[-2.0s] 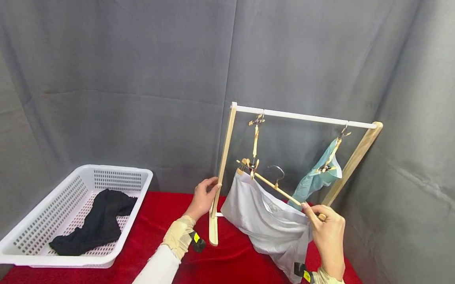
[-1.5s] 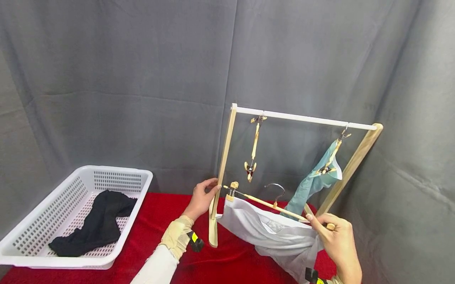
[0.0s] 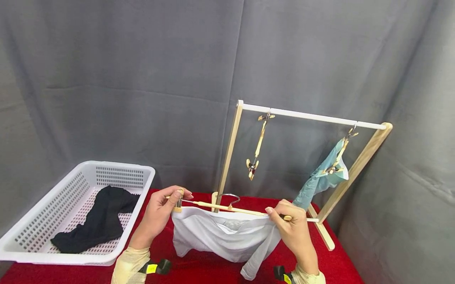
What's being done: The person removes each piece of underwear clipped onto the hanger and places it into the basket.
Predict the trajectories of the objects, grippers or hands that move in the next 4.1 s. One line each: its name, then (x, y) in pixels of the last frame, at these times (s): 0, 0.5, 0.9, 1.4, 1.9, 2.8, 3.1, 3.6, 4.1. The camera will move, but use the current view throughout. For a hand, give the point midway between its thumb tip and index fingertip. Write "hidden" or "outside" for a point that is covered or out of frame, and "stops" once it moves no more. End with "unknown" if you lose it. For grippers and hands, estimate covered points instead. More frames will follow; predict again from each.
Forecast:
light gray underwear: (226, 237) (221, 238) (220, 241) (224, 252) (224, 253) (222, 248) stops
wooden clip hanger: (230, 208) (226, 208) (226, 209) (224, 207) (220, 212) (218, 209) (218, 206) stops
left hand: (190, 191) (186, 191) (186, 191) (187, 190) (181, 201) (184, 203) (183, 202) stops
right hand: (269, 212) (259, 206) (260, 208) (261, 209) (257, 210) (260, 204) (261, 201) stops

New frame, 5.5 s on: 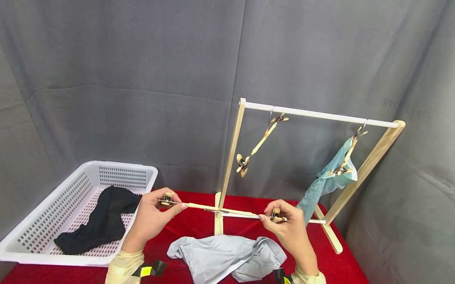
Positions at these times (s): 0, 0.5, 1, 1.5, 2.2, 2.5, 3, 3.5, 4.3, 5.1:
light gray underwear: (225, 256) (225, 256) (225, 256) (225, 256) (235, 256) (238, 257) (232, 247) (225, 237) (218, 227) (175, 203)
wooden clip hanger: (221, 210) (224, 211) (230, 205) (240, 201) (240, 203) (238, 203) (240, 201) (244, 201) stops
left hand: (186, 201) (190, 200) (197, 187) (225, 215) unknown
right hand: (263, 211) (256, 217) (263, 213) (271, 211) (269, 211) (269, 212) (271, 211) (273, 211) stops

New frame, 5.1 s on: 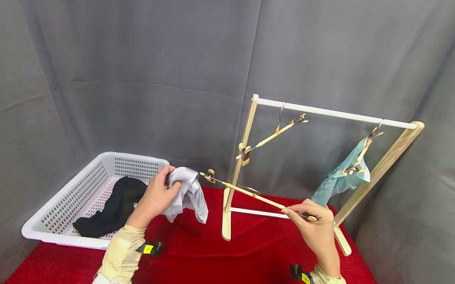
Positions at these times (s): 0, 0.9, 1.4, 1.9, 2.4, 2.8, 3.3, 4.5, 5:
light gray underwear: (186, 193) (136, 184) (123, 191) (117, 211) (111, 215) stops
wooden clip hanger: (255, 196) (255, 196) (255, 196) (256, 196) (258, 196) (260, 200) (281, 204) (323, 164) (331, 147)
left hand: (183, 176) (127, 166) (115, 172) (112, 188) (104, 197) (171, 199) (230, 180) (239, 171) (238, 171)
right hand: (284, 207) (285, 207) (284, 207) (286, 207) (287, 207) (292, 211) (312, 216) (339, 187) (342, 167)

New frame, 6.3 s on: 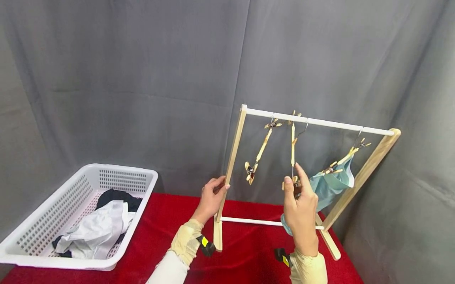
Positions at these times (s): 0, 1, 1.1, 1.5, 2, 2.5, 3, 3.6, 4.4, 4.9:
teal underwear: (328, 186) (328, 186) (328, 186) (332, 190) (329, 185) (328, 187) (337, 183) (333, 200) (305, 219) (300, 232)
wooden clip hanger: (345, 159) (345, 159) (345, 159) (355, 156) (351, 154) (348, 154) (356, 152) (352, 169) (307, 191) (289, 211)
right hand: (289, 169) (335, 160) (339, 163) (348, 173) (349, 176) (350, 174) (358, 174) (359, 194) (329, 208) (316, 217)

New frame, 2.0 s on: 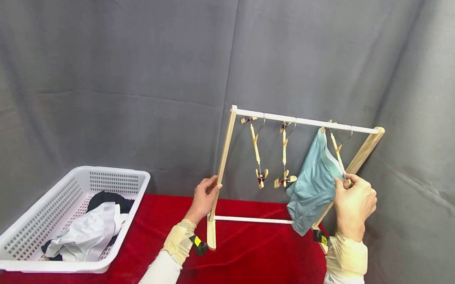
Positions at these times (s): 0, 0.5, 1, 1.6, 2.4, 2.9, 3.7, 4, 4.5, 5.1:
teal underwear: (313, 183) (311, 186) (321, 181) (319, 197) (296, 214) (290, 228) (264, 230) (252, 232) (229, 233) (222, 234)
wooden clip hanger: (338, 152) (334, 152) (342, 151) (338, 167) (296, 188) (279, 209) (256, 213) (247, 212) (235, 209) (227, 210)
left hand: (221, 179) (221, 179) (221, 179) (221, 179) (220, 179) (220, 179) (206, 179) (196, 190) (186, 196) (184, 202)
right hand: (336, 174) (337, 171) (345, 172) (345, 191) (318, 205) (305, 214) (285, 213) (278, 212) (267, 209) (259, 209)

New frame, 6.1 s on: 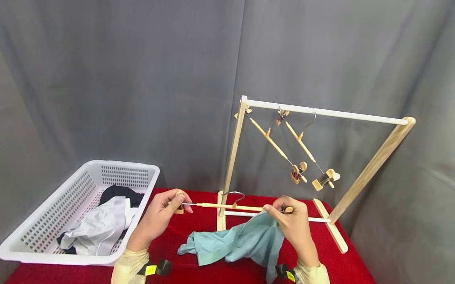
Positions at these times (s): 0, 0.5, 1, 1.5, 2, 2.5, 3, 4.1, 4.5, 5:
wooden clip hanger: (234, 207) (229, 210) (226, 210) (223, 206) (222, 206) (222, 206) (220, 205) (230, 212) (249, 200) (253, 196)
left hand: (191, 196) (200, 206) (198, 210) (194, 208) (194, 206) (194, 203) (193, 203) (205, 203) (198, 189) (224, 209)
right hand: (267, 205) (264, 207) (259, 201) (266, 200) (270, 201) (271, 203) (270, 202) (264, 216) (280, 209) (285, 206)

